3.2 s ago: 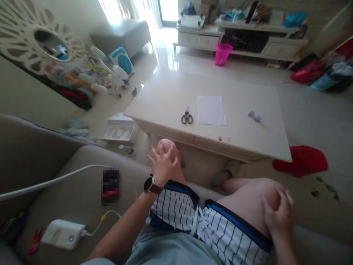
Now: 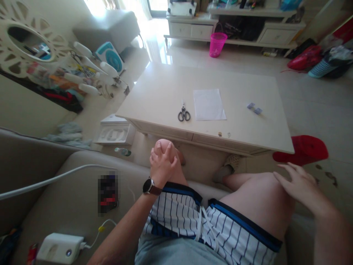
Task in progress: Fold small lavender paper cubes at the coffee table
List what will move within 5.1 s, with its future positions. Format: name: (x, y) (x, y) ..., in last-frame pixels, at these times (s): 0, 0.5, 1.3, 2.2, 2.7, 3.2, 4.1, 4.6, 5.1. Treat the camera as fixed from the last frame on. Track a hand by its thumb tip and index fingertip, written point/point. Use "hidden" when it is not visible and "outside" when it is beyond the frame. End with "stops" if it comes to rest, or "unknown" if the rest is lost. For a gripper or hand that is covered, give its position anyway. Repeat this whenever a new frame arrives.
blank white paper sheet: (209, 105) (209, 105) (209, 105) (209, 105) (209, 105) (209, 105) (209, 112) (207, 117) (205, 120)
left hand: (174, 157)/(170, 143) (175, 157)/(171, 143) (176, 157)/(171, 142) (175, 157)/(171, 143) (200, 127)/(194, 118) (188, 120)/(185, 112) (208, 134)/(210, 127) (208, 133)/(209, 133) (205, 139)/(208, 133)
right hand: (275, 171)/(277, 167) (270, 176)/(270, 172) (271, 176)/(270, 172) (271, 176)/(270, 172) (276, 180)/(274, 176) (278, 181)/(276, 178) (274, 178)/(273, 176) (275, 178)/(275, 178) (263, 171)/(265, 171)

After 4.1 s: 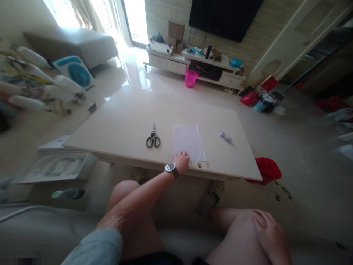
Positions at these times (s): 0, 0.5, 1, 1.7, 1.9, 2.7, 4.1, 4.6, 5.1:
blank white paper sheet: (189, 142) (187, 149) (185, 151) (188, 141) (193, 141) (192, 160) stops
left hand: (189, 167)/(190, 158) (188, 166)/(190, 166) (185, 174)/(189, 167) (188, 158)/(193, 158) (192, 155)/(195, 156) (181, 137)/(180, 132) (197, 153)/(196, 155) (196, 153)/(197, 154) (197, 153)/(199, 157)
right hand: (256, 217)/(254, 213) (257, 217)/(256, 213) (246, 210)/(246, 207) (208, 153)/(207, 152) (208, 148)/(206, 149) (205, 158)/(203, 157) (201, 154)/(201, 160) (199, 155)/(198, 158) (200, 153)/(198, 158)

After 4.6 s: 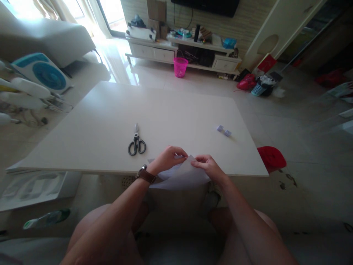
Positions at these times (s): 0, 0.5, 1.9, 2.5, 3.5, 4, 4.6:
blank white paper sheet: (182, 177) (183, 173) (182, 202) (185, 194) (202, 149) (178, 151) (175, 147)
printed white paper sheet: (165, 173) hidden (163, 197) (163, 192) (202, 126) (163, 131) (166, 126)
left hand: (186, 159)/(188, 160) (187, 159)/(191, 163) (193, 167)/(191, 167) (187, 159)/(185, 162) (182, 160)/(184, 149) (168, 149)/(162, 139) (177, 177)/(183, 154)
right hand: (190, 162)/(189, 166) (190, 160)/(189, 164) (193, 168)/(196, 173) (193, 168)/(195, 172) (224, 142)/(227, 144) unknown

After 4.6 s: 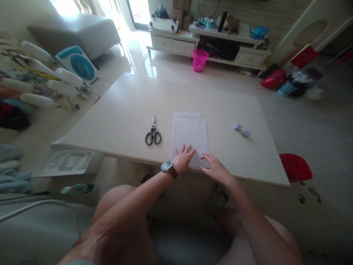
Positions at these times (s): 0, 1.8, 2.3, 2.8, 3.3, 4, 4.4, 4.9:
blank white paper sheet: (190, 141) (197, 147) (193, 161) (190, 167) (192, 166) (192, 161) (190, 161) (189, 165)
small lavender cube: (246, 134) (246, 134) (244, 134) (245, 145) (231, 148) (239, 145) (226, 141) (215, 153)
left hand: (189, 172)/(197, 150) (201, 164)/(204, 158) (198, 162)/(202, 161) (197, 155)/(200, 152) (198, 154)/(199, 148) (200, 147)/(202, 144) (199, 147)/(201, 143) (197, 152)/(202, 150)
right hand: (201, 167)/(199, 160) (241, 147)/(245, 144) (245, 138)/(245, 133) (241, 145)/(245, 143) (232, 143)/(228, 144) (237, 139)/(233, 141) (230, 138)/(226, 138) (213, 156)/(213, 152)

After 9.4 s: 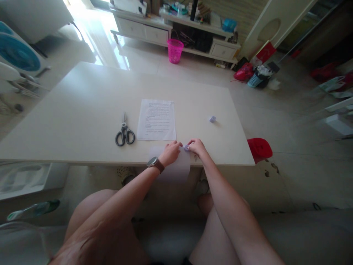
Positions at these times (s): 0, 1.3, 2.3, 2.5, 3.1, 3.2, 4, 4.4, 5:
small lavender cube: (187, 148) (198, 142) (201, 140) (201, 140) (195, 145) (199, 139) (194, 145) (192, 146) (191, 146)
right hand: (188, 148)/(187, 146) (196, 145)/(196, 142) (204, 139)/(198, 138) (203, 139)/(200, 138) (195, 143)/(196, 143) (198, 138)/(199, 138) (194, 149)/(193, 143) (193, 150)/(190, 145) (192, 150)/(189, 145)

